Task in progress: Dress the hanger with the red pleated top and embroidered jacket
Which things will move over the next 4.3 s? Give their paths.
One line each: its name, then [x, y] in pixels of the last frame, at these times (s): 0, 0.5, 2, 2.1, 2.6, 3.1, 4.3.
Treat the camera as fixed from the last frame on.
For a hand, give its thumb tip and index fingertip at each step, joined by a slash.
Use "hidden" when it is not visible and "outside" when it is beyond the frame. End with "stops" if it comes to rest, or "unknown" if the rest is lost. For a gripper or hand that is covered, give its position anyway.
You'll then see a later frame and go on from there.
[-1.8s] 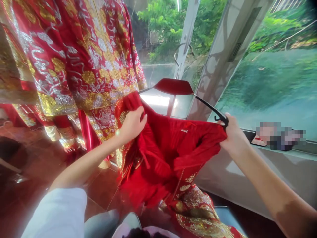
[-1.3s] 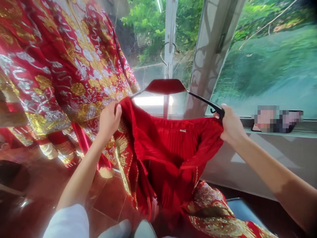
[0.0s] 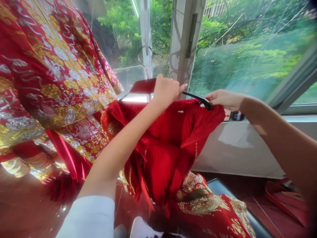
red pleated garment with gold embroidery: [161, 149] [159, 145] [164, 148] [163, 147] [160, 142] [164, 140] [162, 137]
black hanger with dark red top: [151, 87] [150, 86] [149, 86] [147, 86] [146, 85] stops
left hand: [187, 82]/[173, 91] [180, 87]/[174, 91] [125, 106]/[118, 112] [149, 109]/[144, 116] [173, 89]/[175, 87] [171, 89]/[178, 85] [170, 91]/[171, 88]
right hand: [201, 108]/[197, 105] [188, 111]/[181, 112] [146, 90]/[150, 89] [150, 89]/[153, 86] [189, 92]/[188, 99] [185, 95]/[174, 97] [211, 74]/[201, 75]

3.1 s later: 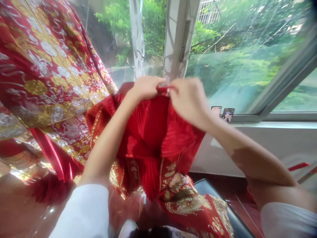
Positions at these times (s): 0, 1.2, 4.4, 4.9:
red pleated garment with gold embroidery: [151, 142] [150, 139] [141, 142] [139, 142]
left hand: [159, 93]/[166, 89] [160, 94]/[161, 92] [111, 92]/[106, 101] [104, 104]/[102, 108]
right hand: [171, 100]/[161, 100] [196, 80]/[188, 81] [155, 88]/[160, 98] [176, 97]/[186, 106]

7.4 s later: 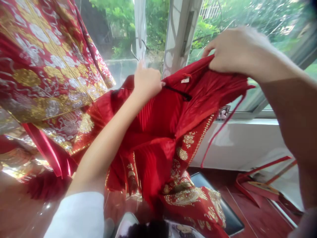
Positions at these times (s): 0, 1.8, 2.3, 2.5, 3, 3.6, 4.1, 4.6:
red pleated garment with gold embroidery: [156, 139] [145, 141] [142, 140] [141, 139] [145, 140] [144, 139] [143, 139] [146, 138]
left hand: [165, 81]/[159, 86] [114, 98]/[117, 92] unknown
right hand: [197, 62]/[204, 60] [172, 95]/[170, 88] unknown

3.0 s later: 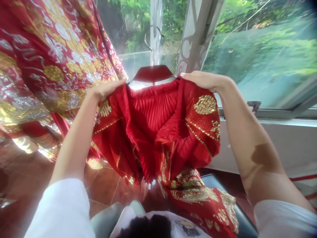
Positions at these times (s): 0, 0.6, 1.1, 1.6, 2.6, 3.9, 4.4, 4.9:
left hand: [126, 79]/[128, 91] [137, 140]/[132, 142] [149, 138]/[149, 142] [164, 163]/[168, 166] [155, 150]/[156, 151] [149, 170]/[151, 172] [152, 160]/[148, 156] unknown
right hand: [183, 71]/[185, 85] [175, 133]/[178, 138] [158, 139]/[161, 144] [159, 144]/[158, 149] [170, 158]/[175, 150] [151, 163]/[152, 171] [152, 154]/[152, 161] [143, 150]/[144, 158]

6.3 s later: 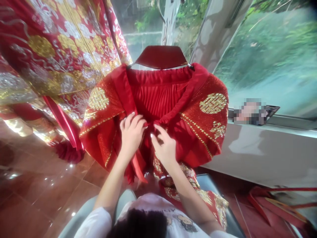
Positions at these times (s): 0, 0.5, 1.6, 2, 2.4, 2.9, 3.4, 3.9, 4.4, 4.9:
red pleated garment with gold embroidery: [154, 122] [152, 126] [156, 132] [161, 128] [155, 125] [154, 129] [154, 127] [154, 126] [154, 123] [154, 123]
left hand: [144, 126]/[146, 122] [143, 133]/[143, 133] [130, 95]/[126, 97] [128, 79]/[130, 76] [148, 138]/[149, 144] [150, 154]/[155, 166] [141, 145]/[142, 140] [151, 139]/[149, 142] [149, 140]/[144, 133] [113, 145]/[114, 143]
right hand: [154, 135]/[154, 127] [151, 135]/[149, 127] [162, 140]/[159, 145] [161, 163]/[166, 175] [153, 157]/[155, 167] [150, 143]/[148, 147] [151, 145]/[151, 148] [150, 148]/[151, 152] stops

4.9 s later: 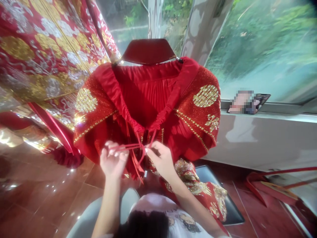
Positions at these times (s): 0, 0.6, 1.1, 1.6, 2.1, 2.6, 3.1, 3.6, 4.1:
red pleated garment with gold embroidery: [148, 122] [147, 125] [149, 129] [151, 127] [150, 129] [149, 134] [148, 136] [149, 133] [148, 133]
left hand: [106, 148]/[109, 145] [146, 144]/[152, 140] [86, 96]/[83, 93] [106, 95]/[108, 85] [139, 101]/[138, 105] [153, 104]/[151, 99] [145, 98]/[139, 98] [111, 95]/[111, 97] [149, 79]/[144, 84]
right hand: [145, 148]/[146, 151] [146, 145]/[146, 148] [205, 90]/[216, 100] [180, 90]/[176, 84] [163, 97]/[157, 102] [164, 92]/[158, 97] [161, 87]/[166, 89] [177, 89]/[171, 57] [153, 78]/[167, 31]

